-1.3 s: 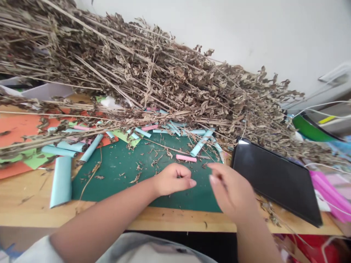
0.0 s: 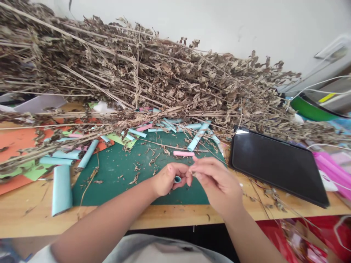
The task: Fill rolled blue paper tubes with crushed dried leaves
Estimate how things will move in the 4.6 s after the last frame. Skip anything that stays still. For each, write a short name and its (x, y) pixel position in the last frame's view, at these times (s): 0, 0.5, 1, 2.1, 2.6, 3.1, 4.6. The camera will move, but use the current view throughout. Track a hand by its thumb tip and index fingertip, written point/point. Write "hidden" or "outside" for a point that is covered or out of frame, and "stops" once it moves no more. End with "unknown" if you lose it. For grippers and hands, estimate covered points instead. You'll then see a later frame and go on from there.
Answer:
small rolled blue paper tube: (178, 179) (176, 180) hidden (178, 179) (173, 172) (174, 173) (179, 175)
thin white stick: (226, 183) (226, 183) (226, 183) (226, 183) (226, 183) (226, 183) (259, 168)
left hand: (169, 164)/(190, 187) (170, 161)/(203, 169) (171, 162)/(200, 168) (173, 162)/(197, 178) (165, 158)/(190, 170) (164, 158)/(189, 167) (172, 161)/(198, 163)
right hand: (198, 170)/(190, 169) (181, 176)/(178, 181) (179, 183)/(176, 184) (202, 182)/(195, 175) (185, 180)/(182, 178) (187, 176)/(186, 179) (329, 154)/(273, 169)

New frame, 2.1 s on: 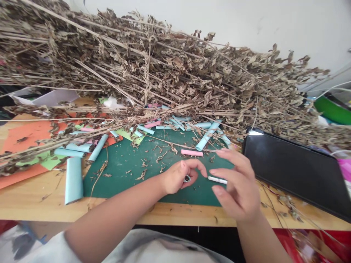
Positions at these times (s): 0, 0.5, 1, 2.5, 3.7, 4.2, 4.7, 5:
small rolled blue paper tube: (187, 178) (182, 171) (183, 171) (188, 174) (187, 177) (190, 178) (193, 179) (182, 164)
thin white stick: (224, 181) (224, 181) (224, 181) (288, 172) (197, 175) (240, 170) (303, 164) (238, 174)
left hand: (183, 160)/(206, 179) (175, 156)/(199, 170) (173, 156)/(198, 166) (182, 159)/(208, 163) (194, 160)/(207, 168) unknown
right hand: (212, 183)/(206, 175) (193, 179)/(190, 178) (195, 176)/(194, 179) outside/(302, 176) (211, 168)/(213, 170) (195, 166)/(190, 173) (319, 149)/(322, 150) (212, 159)/(211, 161)

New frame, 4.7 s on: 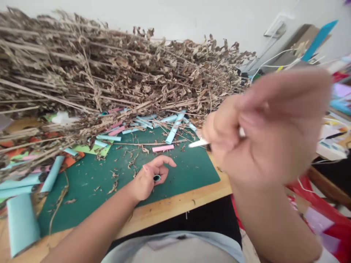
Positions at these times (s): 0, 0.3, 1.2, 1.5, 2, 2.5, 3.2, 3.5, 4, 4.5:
small rolled blue paper tube: (157, 178) (140, 168) (151, 170) (155, 172) (153, 176) (153, 174) (154, 171) (154, 170) (152, 170) (148, 163)
thin white stick: (202, 142) (191, 160) stops
small sprig of dried leaves: hidden hidden (183, 134) (171, 143) (160, 164) (160, 169) (158, 169) (173, 155) (168, 164) (166, 159)
left hand: (141, 165)/(173, 168) (117, 161)/(156, 156) (137, 162)/(164, 158) (136, 163)/(168, 161) (135, 162)/(169, 160) (138, 162)/(168, 160) (140, 160)/(169, 159) (148, 170)/(166, 160) (167, 165)/(165, 164) (165, 158)/(165, 157)
right hand: (213, 127)/(206, 128) (181, 151)/(182, 153) (182, 135)/(181, 134) (172, 144)/(172, 134) (163, 166)/(158, 165) (164, 170)/(159, 170) (163, 175)/(155, 178) (177, 157)/(177, 152) (170, 161)/(171, 159) (169, 162)/(166, 160)

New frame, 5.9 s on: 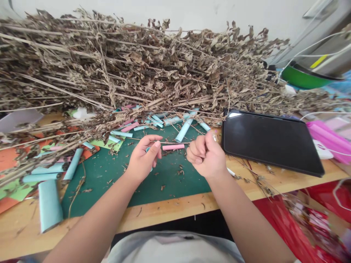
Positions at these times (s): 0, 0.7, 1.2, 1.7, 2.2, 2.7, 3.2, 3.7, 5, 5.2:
small rolled blue paper tube: (149, 152) hidden hidden (163, 165) (158, 165) (161, 162) (161, 162) (158, 158) (163, 165) (160, 161)
small sprig of dried leaves: hidden (179, 165) (174, 160) (177, 154) (173, 162) (175, 156) (176, 156) (178, 162) stops
left hand: (160, 142)/(161, 140) (152, 144)/(162, 141) (154, 143)/(162, 141) (178, 171)/(179, 148) (170, 161)/(175, 160) (171, 160)/(178, 155) (173, 162)/(177, 153) (174, 158)/(170, 161) (175, 163)/(176, 163) (174, 161)/(172, 165)
right hand: (209, 130)/(204, 153) (185, 166)/(172, 158) (173, 163)/(174, 154) (175, 157)/(177, 154) (176, 160)/(173, 153) (180, 154)/(173, 154) (181, 157)/(176, 160) (172, 167)/(170, 153) (180, 163)/(174, 167) (176, 167)/(173, 155)

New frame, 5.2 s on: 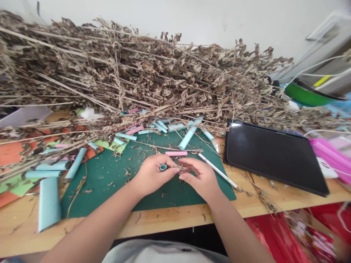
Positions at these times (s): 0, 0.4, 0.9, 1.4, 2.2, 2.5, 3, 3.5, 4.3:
small rolled blue paper tube: (163, 167) (165, 167) (166, 170) (166, 168) (173, 181) (172, 180) (176, 178) (177, 178) (179, 180)
small sprig of dried leaves: (182, 169) (178, 170) (180, 169) (181, 170) hidden hidden hidden (178, 178) (179, 181)
left hand: (177, 168)/(175, 172) (181, 171)/(175, 174) (180, 170)/(181, 171) (181, 169)/(176, 173) (191, 193)/(183, 151) (189, 190)/(183, 151) (187, 187)/(184, 156) (184, 190)/(179, 182) (185, 192)/(180, 184)
right hand: (179, 174)/(177, 162) (180, 172)/(175, 169) (184, 169)/(180, 171) (184, 171)/(179, 170) (180, 177)/(182, 183) (180, 179)/(181, 184) (187, 179)/(176, 178) (183, 177)/(181, 181) (182, 178)/(182, 184)

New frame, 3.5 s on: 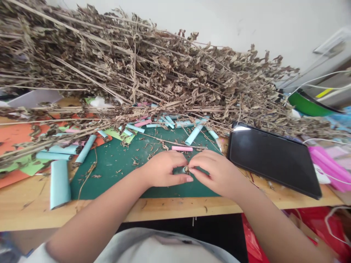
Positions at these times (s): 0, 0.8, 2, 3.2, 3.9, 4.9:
right hand: (192, 168)/(190, 172) (191, 169)/(190, 174) (202, 177)/(193, 170) (191, 169)/(192, 170) (200, 170)/(198, 174) (203, 168)/(193, 164)

